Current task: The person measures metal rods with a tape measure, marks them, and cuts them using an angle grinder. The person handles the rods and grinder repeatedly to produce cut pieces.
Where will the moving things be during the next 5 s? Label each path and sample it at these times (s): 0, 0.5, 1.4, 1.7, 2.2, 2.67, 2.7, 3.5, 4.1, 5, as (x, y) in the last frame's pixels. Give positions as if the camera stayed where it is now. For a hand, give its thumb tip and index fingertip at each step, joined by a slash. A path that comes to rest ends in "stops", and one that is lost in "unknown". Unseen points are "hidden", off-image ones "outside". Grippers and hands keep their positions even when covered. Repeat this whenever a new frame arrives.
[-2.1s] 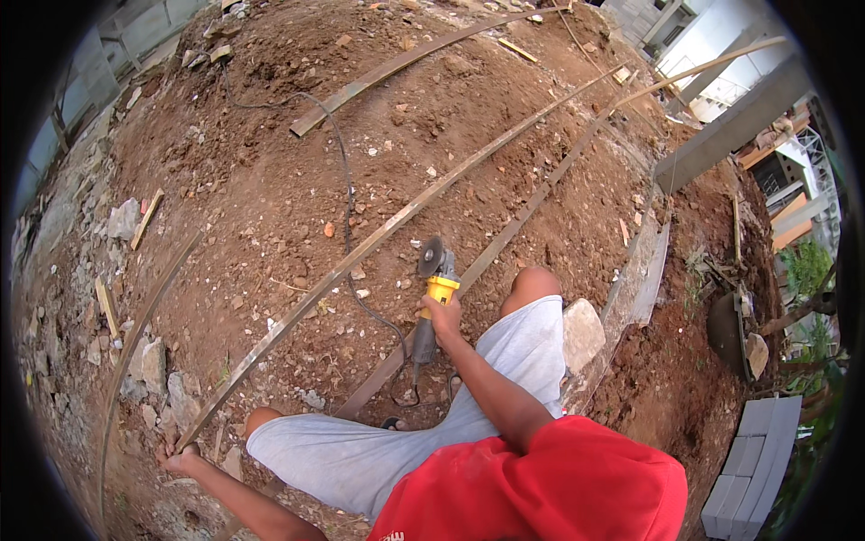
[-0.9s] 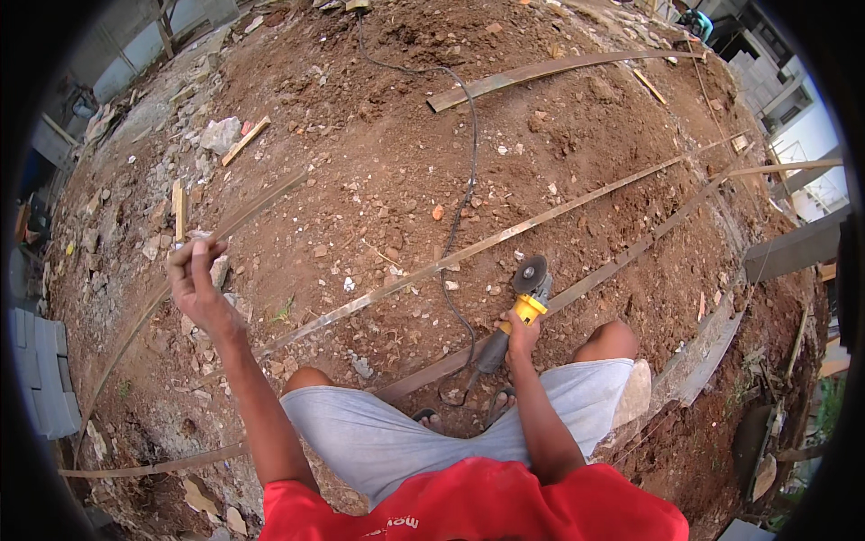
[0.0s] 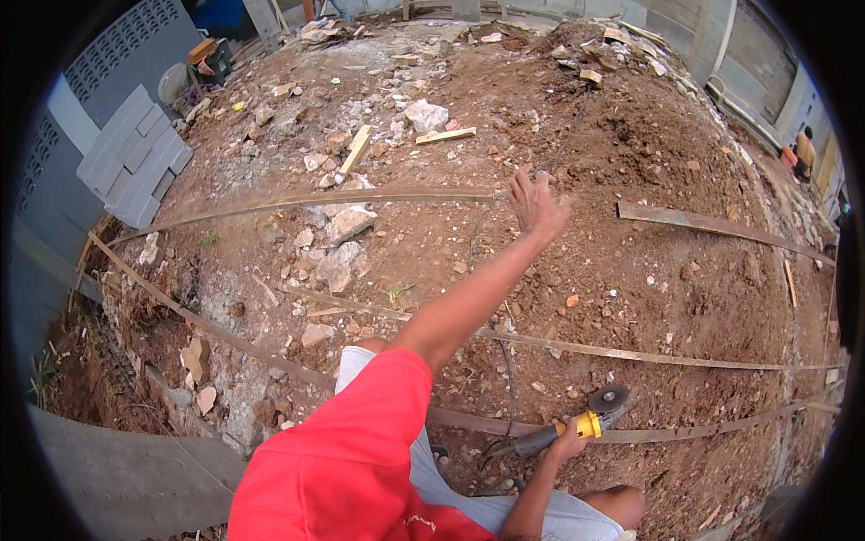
yellow angle grinder: (581, 426) (576, 424) (601, 398) (606, 386) (598, 388) (594, 400) (594, 400) (581, 420) (523, 437) hidden
shorter rectangular metal tube: (730, 229) (732, 233) (816, 375) (826, 375) hidden hidden hidden (810, 385) (801, 378) (829, 360)
black power cord: (493, 216) (523, 215) stops
left hand: (563, 198)/(548, 180) (621, 194)/(611, 198) (773, 429)/(762, 442) (807, 400)/(792, 430) unknown

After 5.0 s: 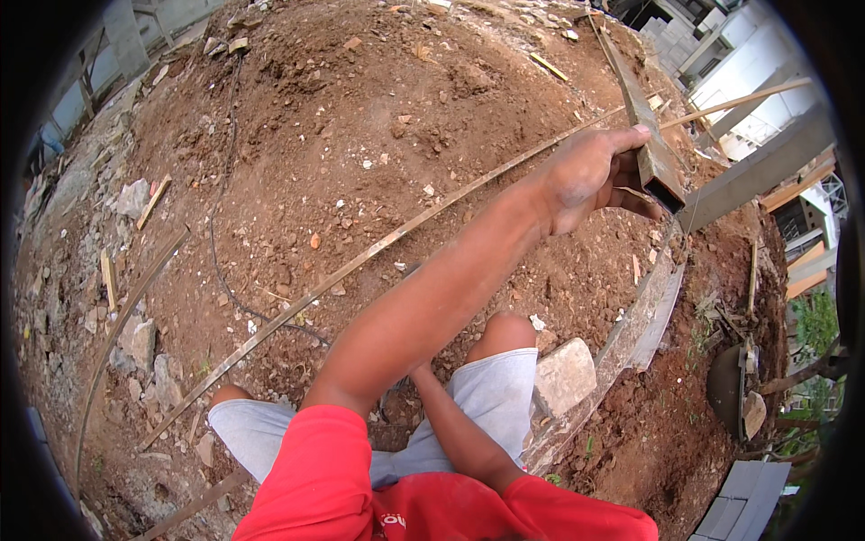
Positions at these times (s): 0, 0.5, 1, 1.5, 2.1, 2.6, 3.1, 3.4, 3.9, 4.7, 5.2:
long rectangular metal tube: (399, 234) (399, 234) (399, 234) (399, 234) (399, 234) (414, 220) (402, 228) (395, 229) (389, 233) stops
shorter rectangular metal tube: (629, 84) (638, 79) (500, 98) (338, 46) stops
left hand: (648, 131)/(669, 159) (645, 112)/(668, 143) (418, 180)/(409, 174) (311, 179)/(298, 152) (300, 322)/(281, 305) (296, 309)/(281, 310) (290, 325)/(278, 296) (252, 351)/(241, 326) (260, 349)/(240, 336) stops

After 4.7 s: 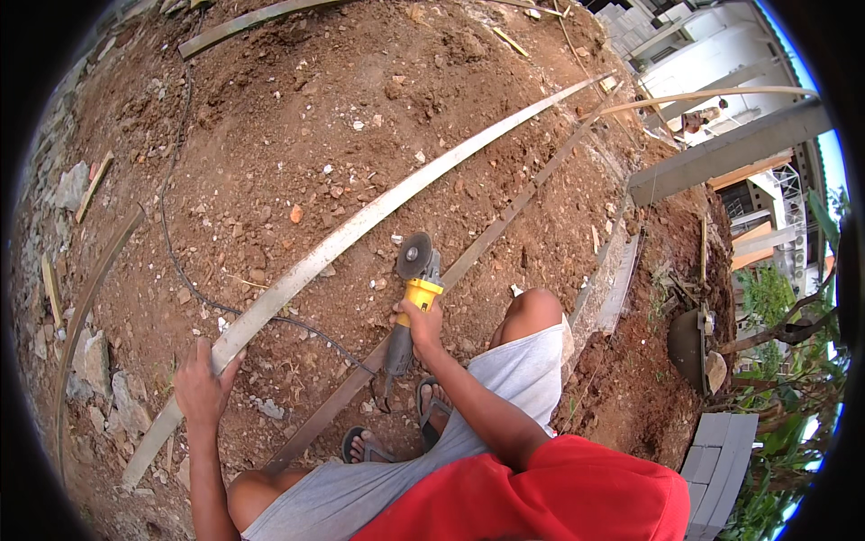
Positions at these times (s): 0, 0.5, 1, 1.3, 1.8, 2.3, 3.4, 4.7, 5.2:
left hand: (237, 358)/(205, 353) (238, 355)/(206, 352) (242, 356)/(209, 353) (246, 354)/(212, 344) (248, 355)/(213, 341) (246, 355)/(212, 347) (245, 357)/(217, 336) (242, 354)/(213, 342) (241, 354)/(212, 344)

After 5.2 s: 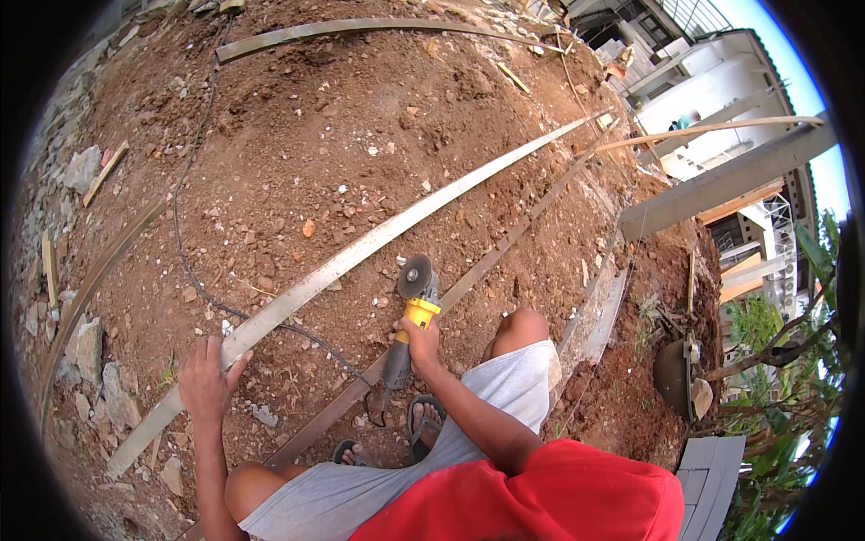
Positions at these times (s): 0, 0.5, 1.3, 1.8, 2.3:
long rectangular metal tube: (392, 229) (394, 228) (391, 229) (388, 188) (312, 159)
left hand: (245, 356)/(216, 344) (246, 356)/(216, 343) (241, 356)/(212, 345) (192, 326)/(166, 297) (221, 379)/(210, 357)

